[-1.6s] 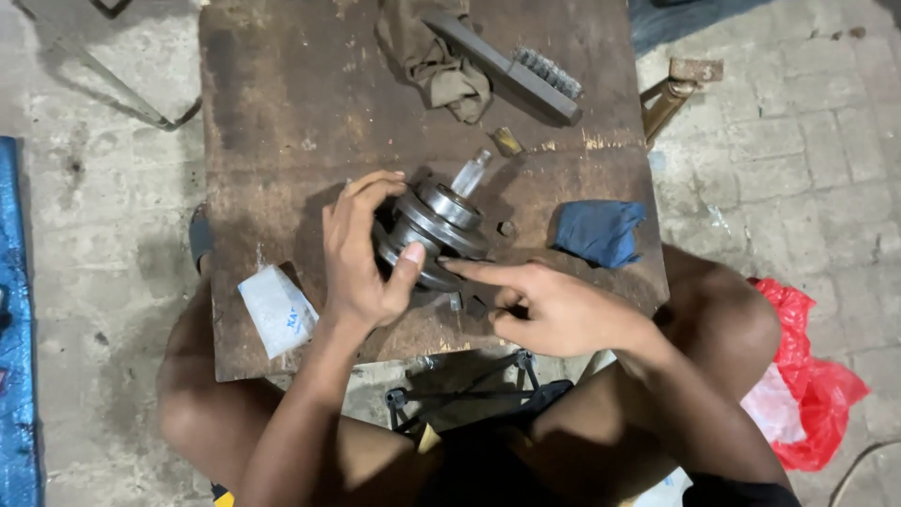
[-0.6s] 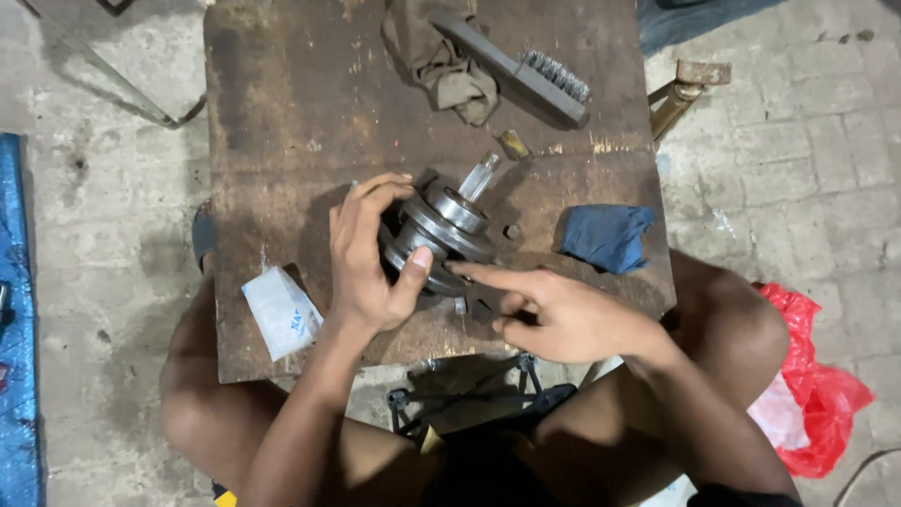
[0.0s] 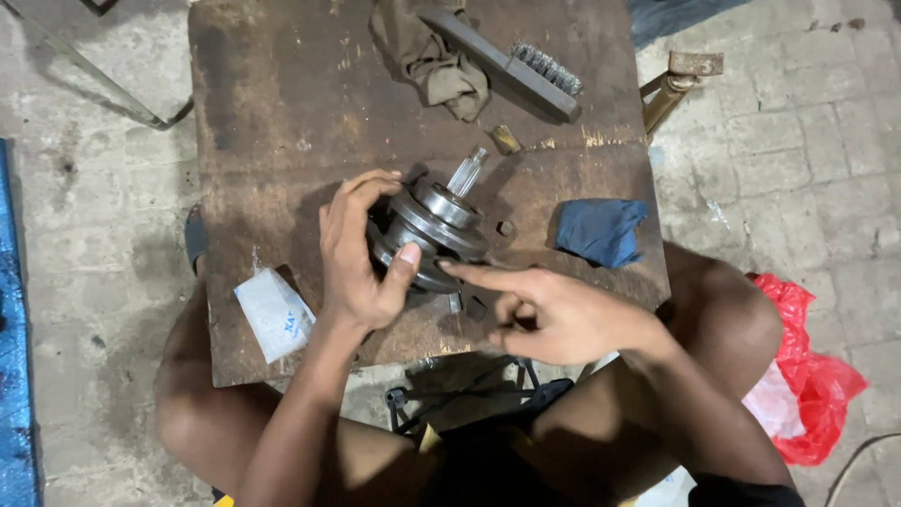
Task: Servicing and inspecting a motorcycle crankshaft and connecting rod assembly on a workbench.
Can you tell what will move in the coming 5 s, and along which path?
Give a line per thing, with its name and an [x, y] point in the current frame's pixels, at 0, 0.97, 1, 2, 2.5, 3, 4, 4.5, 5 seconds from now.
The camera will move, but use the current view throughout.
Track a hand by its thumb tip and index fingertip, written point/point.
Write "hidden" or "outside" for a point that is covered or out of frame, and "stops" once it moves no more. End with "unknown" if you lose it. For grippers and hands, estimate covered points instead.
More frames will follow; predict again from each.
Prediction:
steel crankshaft and connecting rod assembly: [428, 234] [430, 238] [428, 236] [422, 240] [423, 233] [431, 222] [420, 215] [420, 230] [414, 233]
left hand: [415, 248]/[396, 193] [417, 250]/[397, 194] [417, 250]/[398, 195] [414, 253]/[391, 192] [403, 246]/[384, 190] [414, 239]/[391, 180] [404, 231]/[390, 176] [404, 241]/[393, 182] [394, 238]/[386, 179]
right hand: [497, 335]/[450, 266] [496, 327]/[451, 266] [488, 323]/[446, 261] [474, 316]/[443, 267] [503, 293]/[485, 293] [509, 284]/[492, 282] [457, 307]/[448, 263] [466, 323]/[438, 259] [473, 322]/[441, 263]

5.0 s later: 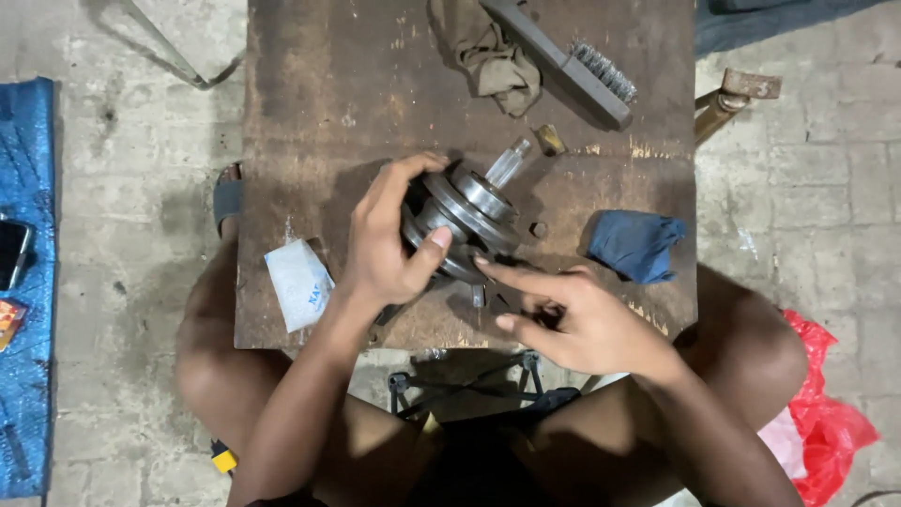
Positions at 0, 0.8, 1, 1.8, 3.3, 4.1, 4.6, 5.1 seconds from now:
steel crankshaft and connecting rod assembly: [460, 225] [452, 226] [446, 225] [435, 228] [442, 233] [475, 219] [477, 213] [474, 207]
small folded sandpaper scrap: [476, 258] hidden hidden [460, 224] [492, 224] [508, 198] [500, 204] hidden
left hand: [443, 227]/[439, 167] [429, 226]/[415, 196] [417, 216]/[406, 198] [363, 186]/[382, 186] [353, 269]/[362, 255] [425, 286]/[440, 244] [450, 299]/[454, 260] [456, 294]/[474, 266]
right hand: [504, 322]/[479, 259] [474, 283]/[461, 255] [467, 281]/[456, 255] [486, 252]/[468, 230] [515, 234]/[507, 233] [529, 195]/[515, 203] [508, 214]/[500, 212] [484, 256]/[479, 254]

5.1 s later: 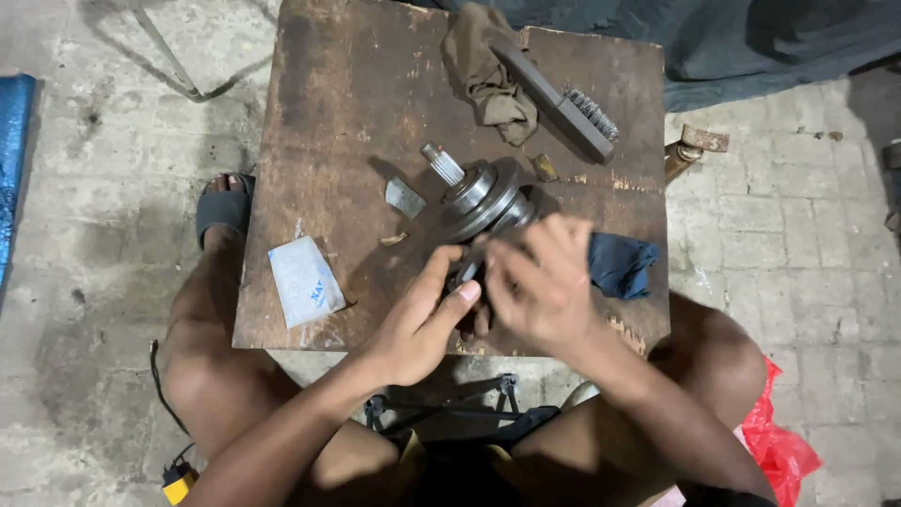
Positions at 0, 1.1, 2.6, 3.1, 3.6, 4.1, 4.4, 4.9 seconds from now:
right hand: [495, 258]/[490, 256] [535, 221]/[526, 218] [507, 232]/[501, 229] [501, 262]/[494, 262] [502, 270]/[485, 264] [495, 280]/[474, 278] [507, 265]/[486, 260] [505, 283]/[479, 279]

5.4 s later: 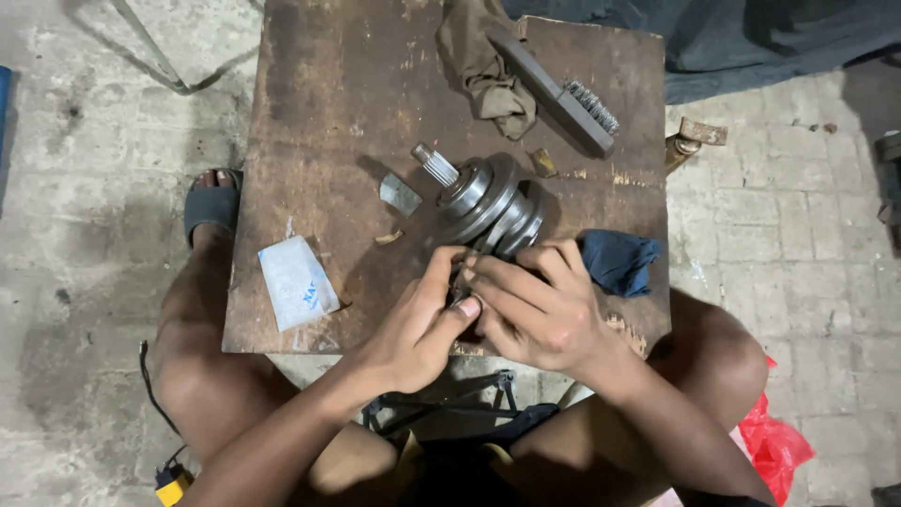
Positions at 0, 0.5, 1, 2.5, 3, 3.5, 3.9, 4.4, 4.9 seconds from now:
small folded sandpaper scrap: [466, 263] hidden hidden [470, 262] [524, 230] [536, 244] [498, 248] [486, 252] [487, 241]
right hand: [486, 299]/[470, 295] [490, 288]/[482, 286] [495, 271]/[486, 274] [479, 291]/[470, 285] [534, 246]/[532, 246] [545, 234]/[535, 240] [499, 253]/[503, 245] [499, 253]/[487, 256] [516, 249]/[499, 253]

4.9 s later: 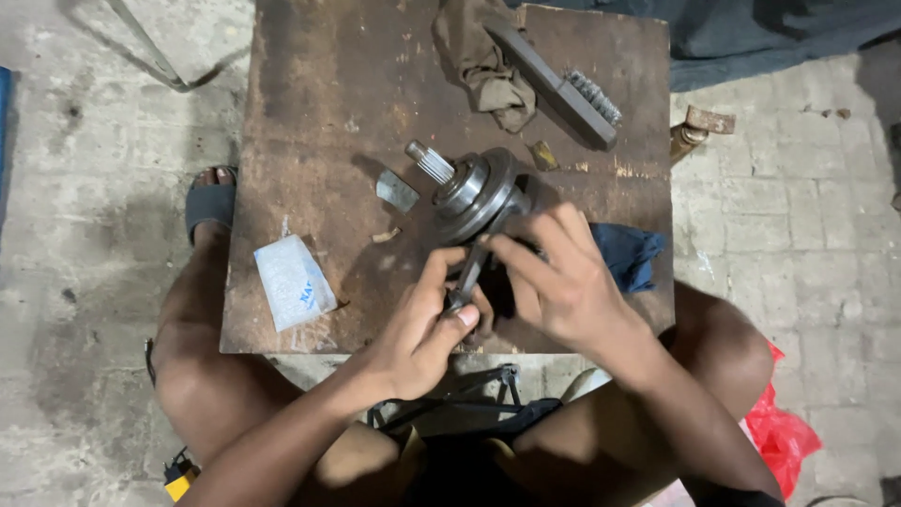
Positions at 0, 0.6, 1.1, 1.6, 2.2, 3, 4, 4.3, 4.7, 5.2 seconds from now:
steel crankshaft and connecting rod assembly: [484, 204] [488, 202] [486, 206] [486, 206] [481, 209] [485, 209] [523, 242] [505, 242] [501, 249] [508, 246]
left hand: [471, 307]/[486, 262] [471, 306]/[477, 253] [467, 312]/[477, 260] [475, 320]/[470, 249] [471, 324]/[470, 261] [474, 317]/[457, 236] [568, 230]/[543, 223] [500, 213]/[533, 216] [474, 230]/[511, 224] [473, 241]/[502, 205]
right hand: [513, 248]/[495, 252] [511, 257]/[492, 252] [512, 258]/[493, 252] [497, 282]/[480, 281] [472, 272]/[470, 277] [473, 297]/[474, 302] [566, 246]/[547, 221] [542, 235]/[528, 223] [578, 209]/[572, 203] [569, 224]/[571, 221]

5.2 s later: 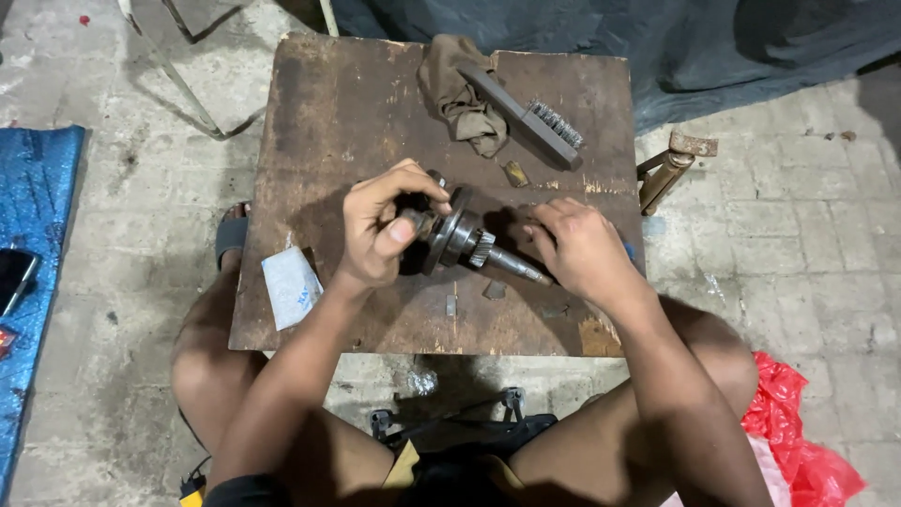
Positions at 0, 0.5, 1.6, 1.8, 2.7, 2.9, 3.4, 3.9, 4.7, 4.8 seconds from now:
steel crankshaft and connecting rod assembly: [448, 232] [444, 233] [421, 226] [415, 228] [426, 233] [426, 227] [427, 217] [430, 220] stops
left hand: [412, 224]/[447, 201] [400, 269]/[439, 213] [374, 281]/[419, 184] [377, 278]/[419, 179] [427, 335]/[417, 205] [424, 342]/[402, 196] [417, 327]/[393, 167] [395, 321]/[388, 176] [374, 239]/[399, 183] [375, 231]/[400, 182]
right hand: [532, 230]/[535, 227] [536, 226]/[541, 224] [526, 270]/[529, 253] [504, 308]/[511, 279] [495, 248]/[495, 212] [472, 262]/[479, 209] [477, 254]/[487, 219] [476, 256]/[488, 218] [482, 255]/[502, 224] [481, 253]/[502, 219]

